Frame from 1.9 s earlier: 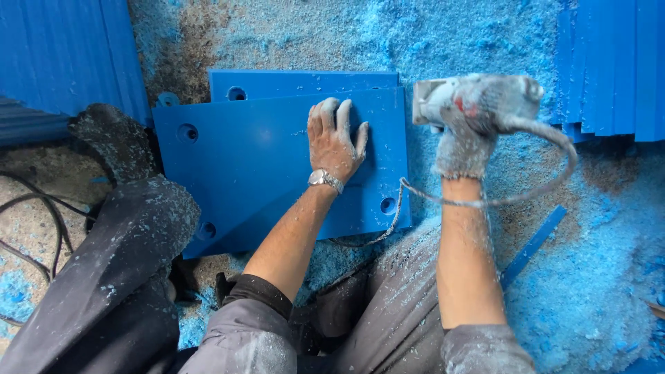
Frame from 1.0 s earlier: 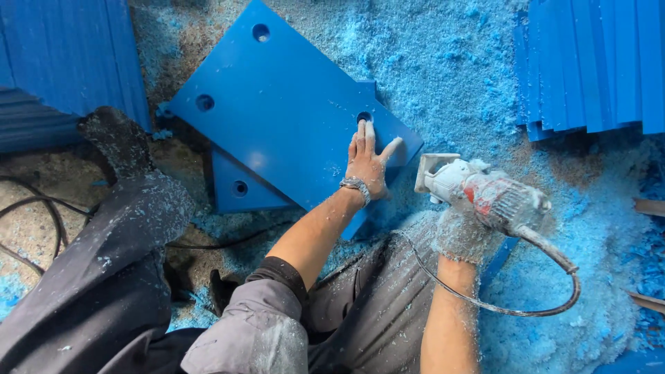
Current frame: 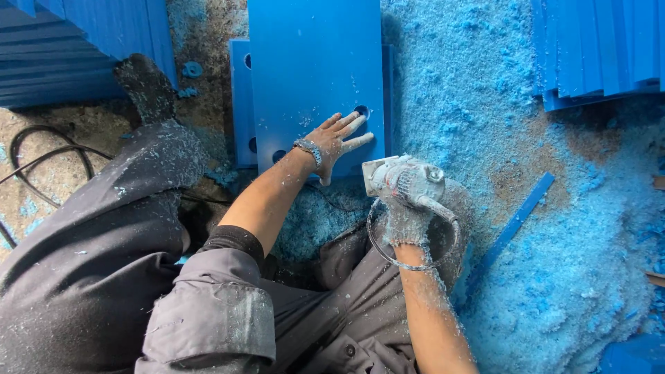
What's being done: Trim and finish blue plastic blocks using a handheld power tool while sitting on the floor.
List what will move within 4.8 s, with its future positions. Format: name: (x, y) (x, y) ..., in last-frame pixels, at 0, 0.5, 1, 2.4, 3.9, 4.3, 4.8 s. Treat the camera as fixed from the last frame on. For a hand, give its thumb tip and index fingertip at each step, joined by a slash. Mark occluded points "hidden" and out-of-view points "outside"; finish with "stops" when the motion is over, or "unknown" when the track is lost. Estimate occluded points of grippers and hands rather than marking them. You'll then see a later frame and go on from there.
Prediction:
blue plastic plate with four holes: (317, 69) (315, 66) (319, 71) (313, 77) stops
corded handheld trim router: (405, 182) (405, 175) (408, 181) (413, 182) (414, 179) (414, 176) (417, 171)
left hand: (321, 191)/(373, 137) (357, 183)/(359, 150) (371, 197)/(374, 160) (366, 165)/(368, 145) (354, 133)/(355, 120) stops
right hand: (401, 188)/(407, 179) (418, 195)/(415, 185) (422, 190)/(415, 178) (383, 191)/(398, 177) (418, 238)/(430, 223) (423, 248)/(432, 234) (390, 185)/(396, 174)

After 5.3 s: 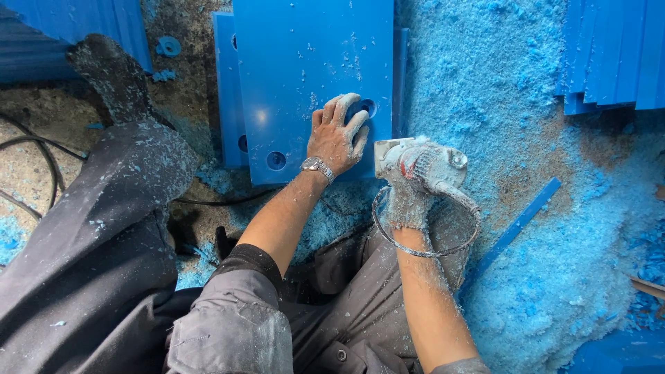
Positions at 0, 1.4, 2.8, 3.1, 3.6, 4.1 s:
corded handheld trim router: (423, 164) (426, 150) (430, 133) (431, 129) (431, 124) (432, 118)
right hand: (395, 177)/(399, 167) (391, 155)/(406, 144) (394, 144)/(408, 133) (395, 139)/(410, 129) (396, 136)/(411, 126) (395, 131)/(415, 118)

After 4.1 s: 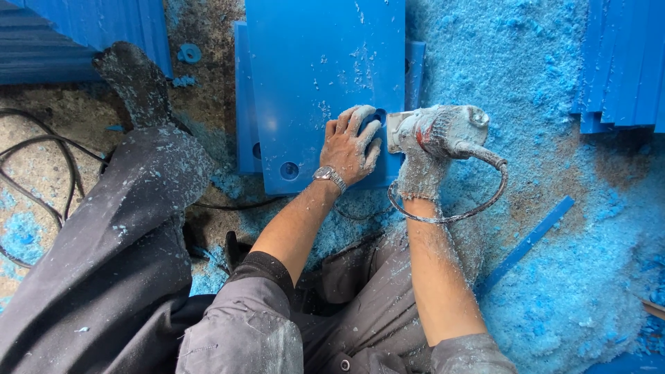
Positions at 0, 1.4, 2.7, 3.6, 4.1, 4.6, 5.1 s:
corded handheld trim router: (441, 131) (444, 109) (447, 84) (447, 70) (447, 63) (448, 55) (450, 48)
right hand: (404, 142)/(424, 130) (406, 120)/(429, 108) (408, 97)/(435, 84) (409, 85)/(440, 68) (408, 77)/(439, 59) (408, 67)/(439, 49) (406, 61)/(443, 42)

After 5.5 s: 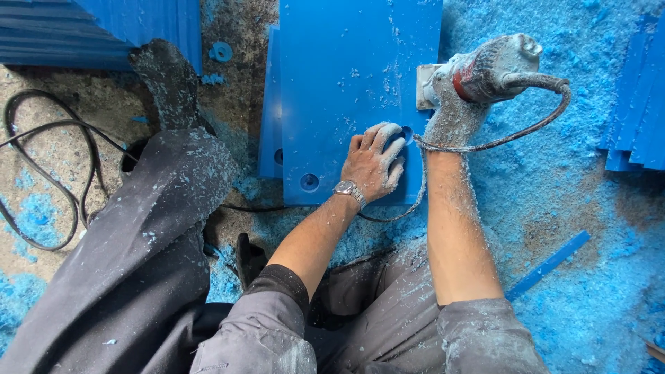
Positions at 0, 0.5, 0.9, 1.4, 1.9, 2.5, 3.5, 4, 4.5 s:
blue plastic plate with four holes: (357, 89) (359, 89) (360, 90) (357, 105) (347, 170) (350, 169) (353, 151) stops
corded handheld trim router: (481, 74) (482, 65) (484, 61) (473, 104) (440, 202) (441, 197) (451, 184) (454, 179) (457, 173)
left hand: (399, 164)/(403, 140) (399, 165)/(402, 140) (400, 167)/(403, 143) (395, 189)/(397, 166) (366, 260)/(375, 238) (377, 133)/(371, 66) (382, 120)/(389, 39) stops
right hand: (437, 82)/(476, 69) (437, 75)/(480, 62) (442, 71)/(482, 57) (429, 113)/(456, 95) (411, 206)/(427, 198) (428, 207)/(431, 194) (412, 190)/(422, 182) (418, 188)/(431, 178) (419, 175)/(436, 165)

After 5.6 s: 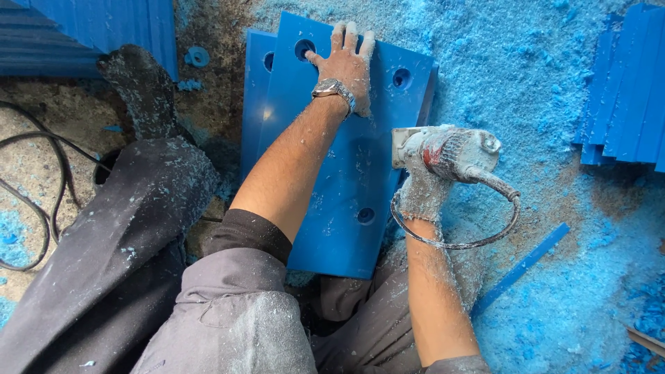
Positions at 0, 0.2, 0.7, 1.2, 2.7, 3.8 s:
corded handheld trim router: (447, 152) (448, 149) (452, 140) (455, 132) (467, 106) (478, 87)
left hand: (367, 113)/(370, 31) (366, 112)/(371, 31) (369, 112)/(372, 29) (368, 111)/(372, 29) (367, 104)/(375, 24) (362, 96)/(376, 19)
right hand: (408, 157)/(427, 148) (410, 155)/(431, 145) (413, 147)/(432, 139) (414, 137)/(441, 126) (425, 110)/(456, 94) (433, 93)/(470, 80)

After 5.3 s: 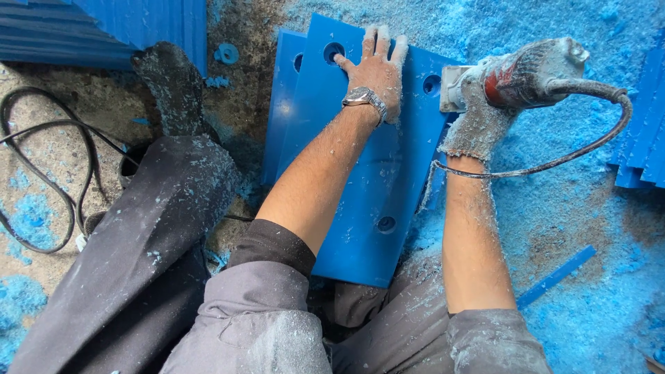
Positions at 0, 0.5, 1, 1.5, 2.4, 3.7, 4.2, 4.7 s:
blue plastic plate with four holes: (367, 150) (368, 150) (369, 147) (370, 150) (368, 152) (363, 150) (362, 156) (344, 184)
corded handheld trim router: (514, 79) (519, 68) (526, 57) (531, 51) (531, 42) (515, 56) (535, 109) (523, 261)
left hand: (387, 113)/(402, 34) (384, 108)/(403, 33) (386, 107)/(405, 31) (387, 109)/(405, 33) (389, 116)/(403, 36) (384, 118)/(399, 36) (408, 120)/(415, 67) (426, 192)/(447, 150)
right hand: (465, 88)/(506, 75) (470, 76)/(511, 63) (475, 68)/(522, 56) (478, 73)/(531, 60) (478, 64)/(537, 52) (468, 63)/(509, 57) (509, 109)/(537, 90) (503, 247)/(526, 237)

